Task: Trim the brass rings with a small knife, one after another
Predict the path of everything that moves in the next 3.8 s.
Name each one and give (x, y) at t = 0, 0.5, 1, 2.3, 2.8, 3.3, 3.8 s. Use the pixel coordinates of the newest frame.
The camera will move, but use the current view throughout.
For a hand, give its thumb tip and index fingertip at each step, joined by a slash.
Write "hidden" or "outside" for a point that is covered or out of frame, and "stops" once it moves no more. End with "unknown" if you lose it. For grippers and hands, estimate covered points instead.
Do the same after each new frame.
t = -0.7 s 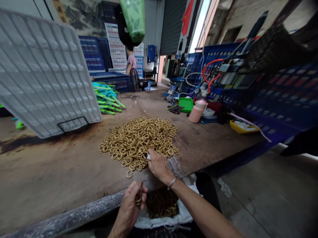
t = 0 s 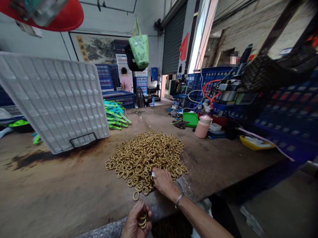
small knife: (153, 175) (158, 178) (160, 191) (157, 202) (155, 197) (145, 175) (148, 176)
handful of brass rings: (143, 220) (145, 209) hidden (152, 207) (146, 215) (140, 224) (139, 217)
left hand: (146, 200)/(144, 205) (147, 193)/(146, 190) (154, 196)/(153, 204) (152, 197)/(151, 206) (154, 203)/(153, 215) (142, 202)/(143, 203) (142, 195)/(141, 199)
right hand: (156, 176)/(154, 176) (154, 177)/(153, 179) (154, 192)/(156, 195) (159, 206)/(153, 206) (161, 204)/(155, 200) (149, 176)/(146, 174) (151, 178)/(146, 175)

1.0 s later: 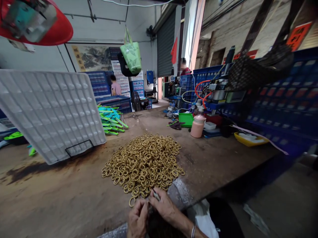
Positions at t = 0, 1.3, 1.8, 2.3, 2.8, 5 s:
small knife: (156, 195) (153, 207) (152, 202) (141, 180) (144, 181) hidden
handful of brass rings: hidden (147, 212) (141, 221) (135, 232) (135, 224) hidden
left hand: (149, 201)/(149, 209) (147, 203)/(147, 212) (148, 208)/(148, 221) (137, 209)/(139, 210) (137, 200)/(137, 205) (147, 200)/(148, 210)
right hand: (150, 197)/(152, 200) (156, 212)/(149, 211) (158, 209)/(152, 205) (145, 181)/(142, 178) (147, 182)/(142, 180) unknown

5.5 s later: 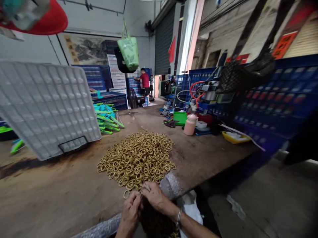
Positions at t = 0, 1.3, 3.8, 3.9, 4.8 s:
small knife: (147, 188) (145, 192) (149, 182) (151, 181) (147, 189)
right hand: (143, 190)/(146, 195) (150, 194)/(144, 194) (146, 183)/(148, 187) (146, 183)/(148, 188) (153, 192)/(147, 191)

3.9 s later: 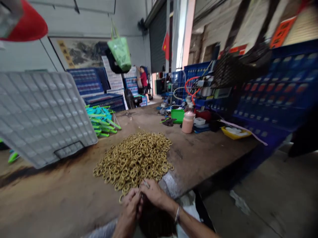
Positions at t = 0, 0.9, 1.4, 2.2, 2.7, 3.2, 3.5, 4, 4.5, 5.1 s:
small knife: (146, 184) (143, 193) (145, 190) (134, 177) (144, 172) (144, 177) (145, 177) (144, 177) (147, 174) (141, 185)
handful of brass rings: hidden hidden hidden (126, 215) hidden hidden hidden hidden hidden (135, 192)
right hand: (141, 188)/(143, 192) (149, 196)/(143, 195) (149, 194)/(145, 192) (137, 178)/(134, 176) (140, 172)/(139, 177) (139, 178)/(140, 182) (140, 177)/(142, 182) (140, 177)/(140, 182) (142, 176)/(139, 179) (146, 185)/(140, 185)

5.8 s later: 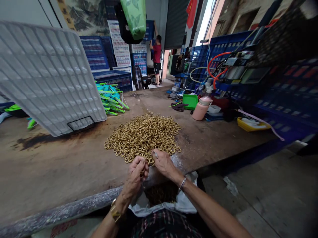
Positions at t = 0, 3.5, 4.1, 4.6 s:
small knife: (155, 155) hidden (164, 166) (162, 171)

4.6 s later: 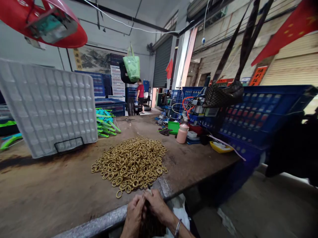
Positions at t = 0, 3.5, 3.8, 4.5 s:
small knife: (150, 191) hidden (153, 184) (149, 192)

